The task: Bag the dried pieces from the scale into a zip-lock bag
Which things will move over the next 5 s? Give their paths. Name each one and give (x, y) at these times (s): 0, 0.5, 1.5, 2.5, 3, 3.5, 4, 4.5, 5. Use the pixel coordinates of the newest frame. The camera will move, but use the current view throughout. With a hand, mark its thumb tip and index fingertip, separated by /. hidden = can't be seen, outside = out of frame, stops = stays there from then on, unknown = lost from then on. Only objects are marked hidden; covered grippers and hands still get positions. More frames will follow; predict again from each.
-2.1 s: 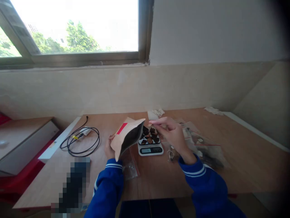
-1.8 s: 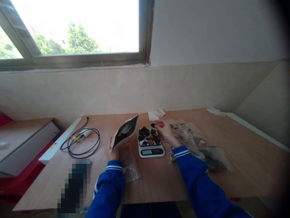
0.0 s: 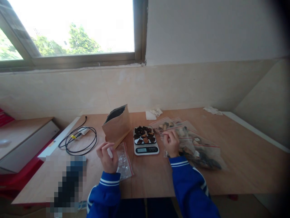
clear zip-lock bag with red seal: (124, 163) (124, 163) (126, 162) (137, 155) (131, 147) (127, 138) (126, 140) stops
left hand: (113, 148)/(114, 145) (116, 138)/(111, 133) (125, 162)/(124, 156) (134, 159)/(134, 148) (116, 144)/(117, 142) (119, 136)/(121, 138) (118, 140)/(120, 140) stops
right hand: (167, 135)/(162, 135) (173, 144)/(169, 144) (172, 138)/(167, 138) (137, 154)/(134, 158) (151, 143)/(148, 148) (161, 140)/(160, 133) (151, 141)/(148, 136) (151, 138)/(151, 133) (152, 137)/(150, 132)

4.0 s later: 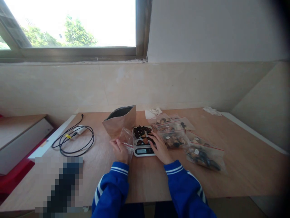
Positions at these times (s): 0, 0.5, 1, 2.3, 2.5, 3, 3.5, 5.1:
small handful of dark dried pieces: (150, 139) (153, 139) (152, 138) (126, 140) (126, 140) (126, 140) (126, 140) hidden
small handful of dark and orange dried pieces: (143, 141) (143, 141) (143, 141) (143, 142) (145, 142) (148, 139) (132, 143) hidden
right hand: (151, 141)/(147, 136) (151, 138)/(151, 134) (151, 137)/(149, 132) (142, 142)/(141, 138) (144, 141)/(142, 139) (145, 136)/(143, 135) (130, 144)/(127, 139) (141, 131)/(138, 130)

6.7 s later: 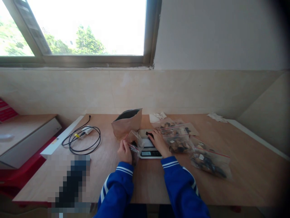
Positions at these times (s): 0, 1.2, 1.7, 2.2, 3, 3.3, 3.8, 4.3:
clear zip-lock bag with red seal: (135, 144) (134, 147) (134, 147) (144, 152) (147, 163) (149, 159) (152, 158) (157, 158)
few dark dried pieces: (150, 134) (135, 141) hidden hidden hidden hidden hidden hidden
left hand: (124, 141)/(127, 136) (124, 141)/(127, 136) (120, 143)/(124, 137) (133, 145)/(131, 142) (132, 151)/(135, 154) (136, 150)/(137, 152) (139, 153)/(141, 152) (143, 154)/(145, 151)
right hand: (149, 135)/(148, 133) (136, 135)/(133, 136) (132, 156)/(143, 142) (153, 150)/(148, 146) (161, 154)/(155, 154) (166, 154)/(161, 153) (172, 156)/(170, 152) (174, 153)/(171, 151)

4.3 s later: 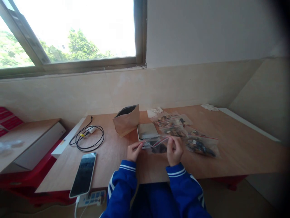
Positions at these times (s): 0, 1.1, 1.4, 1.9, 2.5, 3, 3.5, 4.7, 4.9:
clear zip-lock bag with red seal: (155, 146) (152, 149) (152, 150) stops
left hand: (142, 145)/(144, 142) (140, 144)/(139, 144) (138, 143)/(137, 144) (138, 144)/(138, 144) (139, 144)/(137, 144) (139, 144)/(137, 145) (141, 145)/(140, 146) stops
right hand: (169, 140)/(166, 139) (168, 143)/(165, 144) (168, 143)/(166, 143) (168, 143)/(167, 143) (163, 142)/(162, 142) (164, 143)/(163, 143) (162, 143)/(162, 140) (161, 143)/(159, 144) (161, 144)/(160, 144)

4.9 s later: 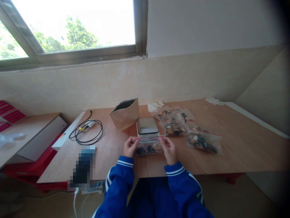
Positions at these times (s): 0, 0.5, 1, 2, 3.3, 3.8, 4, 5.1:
left hand: (139, 140)/(139, 140) (139, 140)/(139, 141) (141, 141)/(141, 141) (142, 142)/(141, 142) (147, 145)/(146, 145) (147, 146)/(146, 146) (146, 146)/(146, 146) (149, 146)/(147, 146)
right hand: (161, 139)/(159, 139) (160, 139)/(160, 139) (158, 140)/(157, 139) (158, 141)/(157, 140) (152, 145)/(151, 142) (153, 145)/(152, 146) stops

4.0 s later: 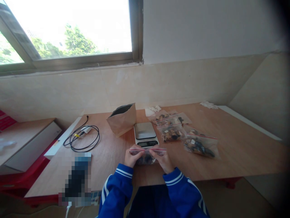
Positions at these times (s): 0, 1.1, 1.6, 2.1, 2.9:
clear zip-lock bag with red seal: (147, 156) (148, 157) (148, 156) (148, 157) (175, 147)
left hand: (144, 152)/(144, 152) (147, 152)/(145, 153) (140, 146)/(145, 152) (132, 144)/(138, 151) (130, 144)/(144, 150)
right hand: (151, 151)/(150, 152) (150, 151)/(149, 153) (158, 146)/(151, 152) (165, 145)/(152, 150) (188, 133)/(184, 134)

